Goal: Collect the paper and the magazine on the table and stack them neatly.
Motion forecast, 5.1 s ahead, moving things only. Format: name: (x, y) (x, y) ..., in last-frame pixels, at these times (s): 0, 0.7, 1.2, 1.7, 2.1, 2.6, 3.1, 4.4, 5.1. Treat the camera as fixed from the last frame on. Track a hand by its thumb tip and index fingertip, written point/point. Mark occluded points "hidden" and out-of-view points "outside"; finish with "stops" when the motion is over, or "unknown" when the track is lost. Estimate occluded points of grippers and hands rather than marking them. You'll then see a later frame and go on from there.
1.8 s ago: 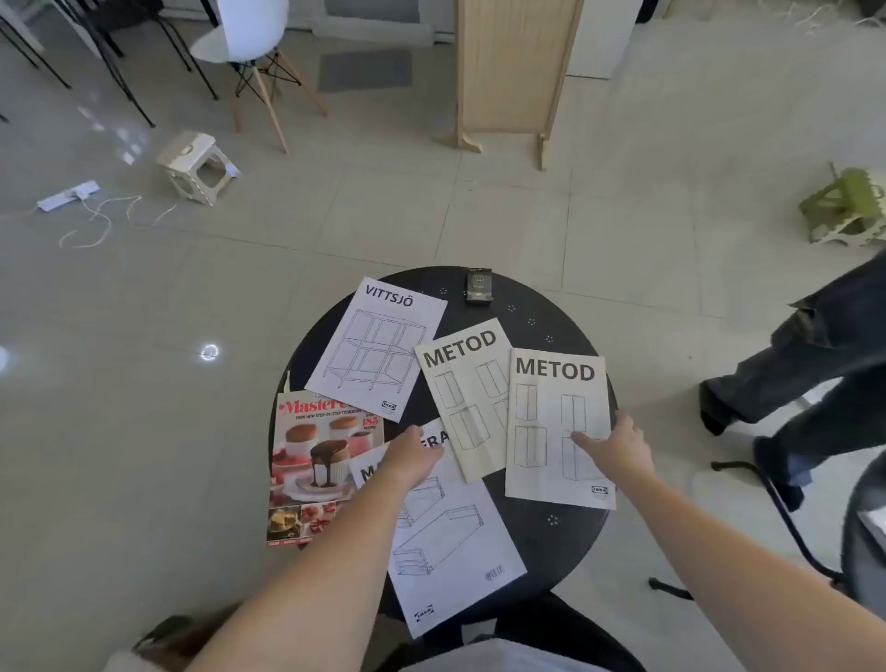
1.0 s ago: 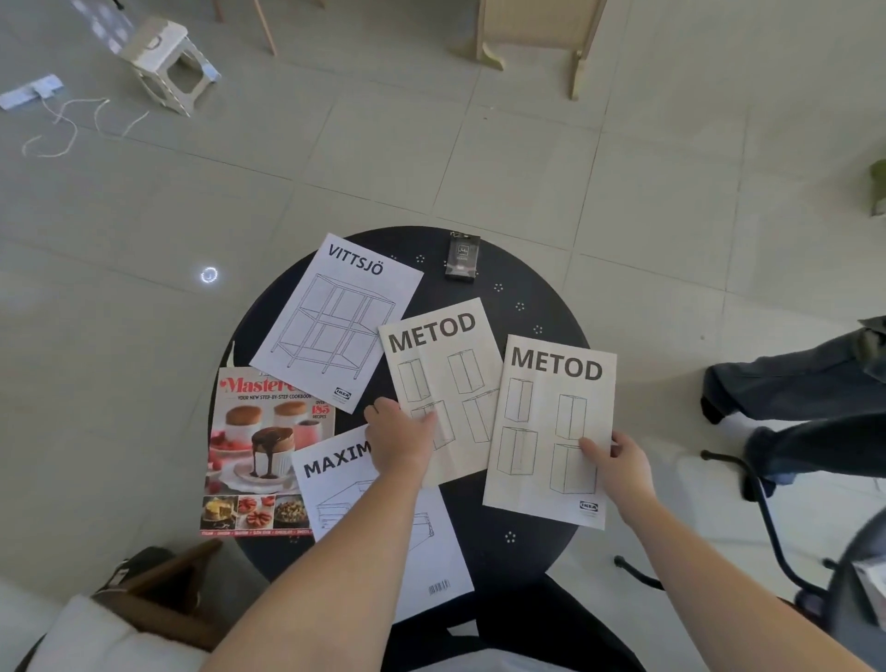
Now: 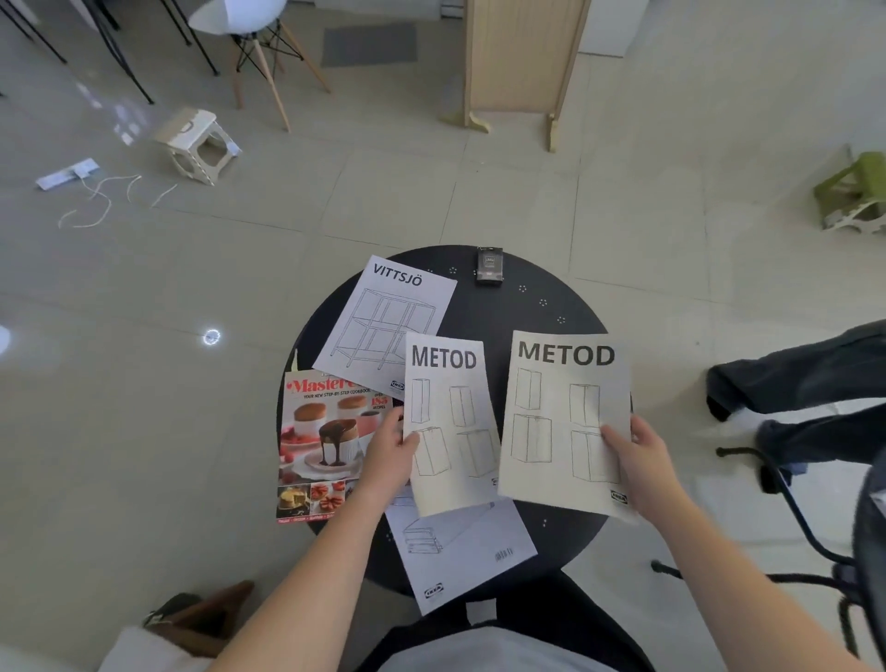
METOD instruction booklet: (568, 420) (486, 465) (481, 466) (513, 465) (531, 471) (531, 481) (502, 463) (460, 445) (497, 408)
METOD instruction booklet: (453, 423) (403, 474) (409, 477) (444, 470) (460, 476) (460, 484) (431, 468) hidden hidden
MAXIMERA instruction booklet: (451, 527) (451, 527) (451, 527) (436, 499) (442, 500) (448, 503) (430, 470) (462, 543) (497, 527)
left hand: (416, 433)/(420, 408) (406, 478)/(407, 451) (405, 469)/(418, 466) (397, 490)/(371, 481) (393, 485)/(387, 469) (412, 468)/(422, 457) (403, 436)/(413, 422) (410, 420)/(410, 404) (373, 366)/(371, 362)
right hand: (605, 429)/(601, 419) (510, 462)/(510, 450) (516, 466)/(504, 449) (549, 467)/(539, 446) (562, 471)/(554, 452) (563, 484)/(556, 463) (526, 460)/(529, 441) (499, 457)/(495, 437) (531, 420)/(529, 402)

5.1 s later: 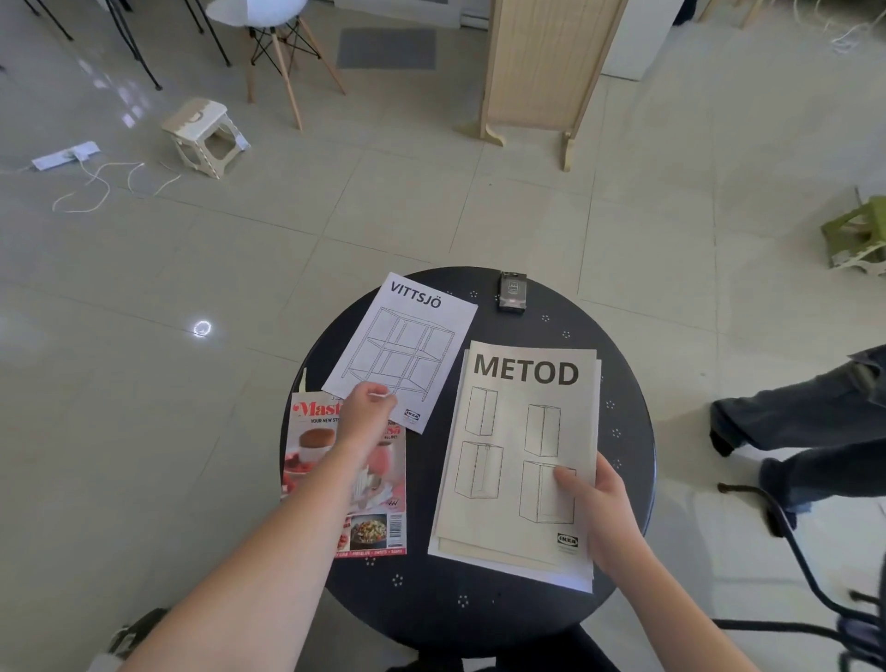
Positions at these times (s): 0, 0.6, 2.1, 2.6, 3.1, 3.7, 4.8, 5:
METOD instruction booklet: (522, 453) (525, 422) (505, 457) (487, 473) (463, 483) (439, 481) (460, 480) (464, 478)
MAXIMERA instruction booklet: (505, 569) (513, 521) (485, 594) hidden hidden hidden hidden hidden
VITTSJÖ instruction booklet: (403, 349) (407, 352) (418, 419) (410, 430) (384, 433) hidden hidden hidden
left hand: (390, 397)/(386, 391) (376, 364)/(346, 348) (395, 476)/(395, 433) (414, 490)/(412, 445) (416, 474)/(405, 440) (391, 469)/(376, 438) (322, 474)/(283, 465) (332, 483)/(275, 471)
right hand: (560, 470)/(558, 449) (561, 431)/(560, 414) (540, 473)/(542, 455) (527, 489)/(528, 458) (506, 494)/(512, 471) (477, 499)/(468, 480) (500, 499)/(498, 483) (503, 499)/(501, 482)

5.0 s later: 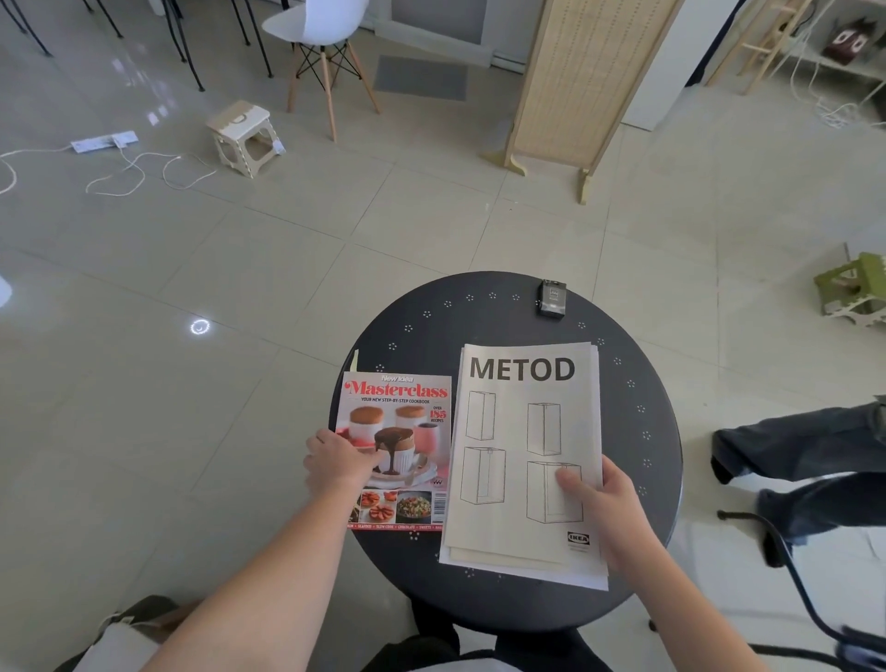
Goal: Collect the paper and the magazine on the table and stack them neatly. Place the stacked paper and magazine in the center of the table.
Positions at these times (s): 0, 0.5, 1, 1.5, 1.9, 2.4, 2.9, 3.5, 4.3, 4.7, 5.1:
METOD instruction booklet: (523, 453) (536, 454) (543, 438) (548, 433) (545, 427) (528, 457) (528, 455) (527, 458) (518, 457) (507, 434) (464, 436)
Masterclass food magazine: (392, 450) (400, 450) (440, 438) (462, 460) hidden hidden hidden hidden hidden hidden hidden
left hand: (384, 457)/(329, 442) (368, 440)/(367, 436) (435, 422)/(443, 408) (489, 401)/(512, 401) (502, 429)/(503, 411) (486, 454)/(494, 437) (485, 460)/(490, 430) (487, 460)/(484, 452) (473, 452)/(478, 438) (465, 459)/(463, 437) (427, 456)/(421, 440)
right hand: (561, 473)/(560, 458) (573, 473)/(570, 458) (582, 455)/(582, 441) (586, 449)/(587, 431) (572, 452)/(580, 430) (554, 476)/(555, 457) (564, 488)/(551, 451) (565, 478)/(555, 448) (552, 471)/(553, 467) (544, 482)/(542, 475) (503, 472)/(499, 463)

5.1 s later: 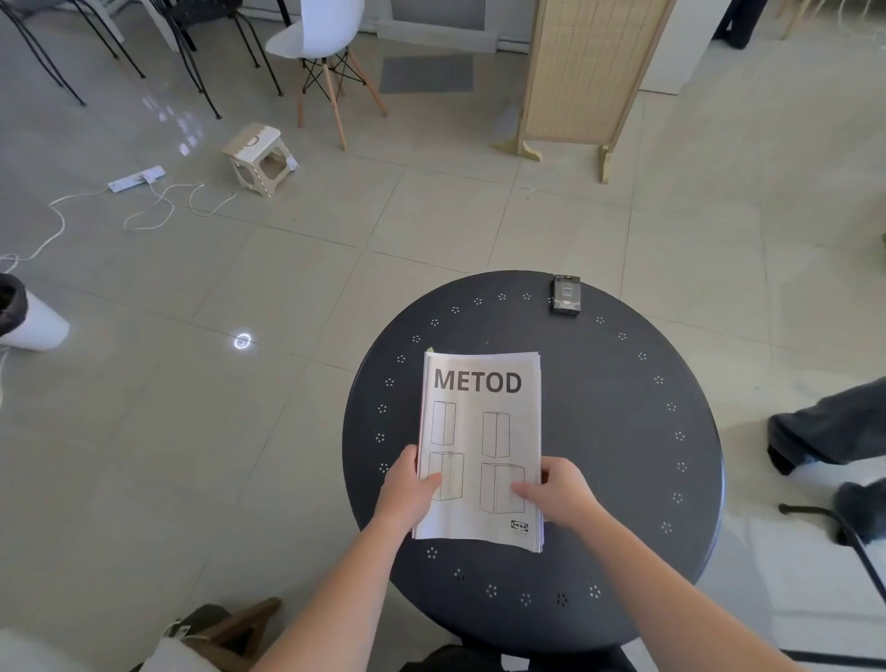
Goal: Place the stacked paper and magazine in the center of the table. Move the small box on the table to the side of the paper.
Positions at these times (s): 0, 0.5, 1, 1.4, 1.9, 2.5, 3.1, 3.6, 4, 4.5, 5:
METOD instruction booklet: (479, 448) (457, 434) stops
small dark box: (566, 294) (566, 294) (566, 294) (566, 294) (566, 294) (566, 294) (567, 289) (564, 292) (576, 322) (564, 388) (555, 423)
left hand: (438, 473)/(433, 455) (410, 458)/(406, 445) (412, 459)/(399, 421) (424, 455)/(407, 413) (477, 409)/(468, 378) (479, 410)/(467, 383) (478, 412)/(467, 383) (479, 411)/(467, 384) (478, 414)/(467, 386) (480, 412)/(469, 380) (487, 423)/(469, 381)
right hand: (518, 487)/(514, 476) (493, 462)/(493, 455) (514, 469)/(517, 459) (512, 468)/(519, 458) (557, 414)/(561, 404) (566, 327)/(585, 306) (553, 294)/(583, 294) (556, 300)/(582, 300) (566, 334)/(588, 333) (555, 402)/(576, 397) (545, 439)/(567, 433)

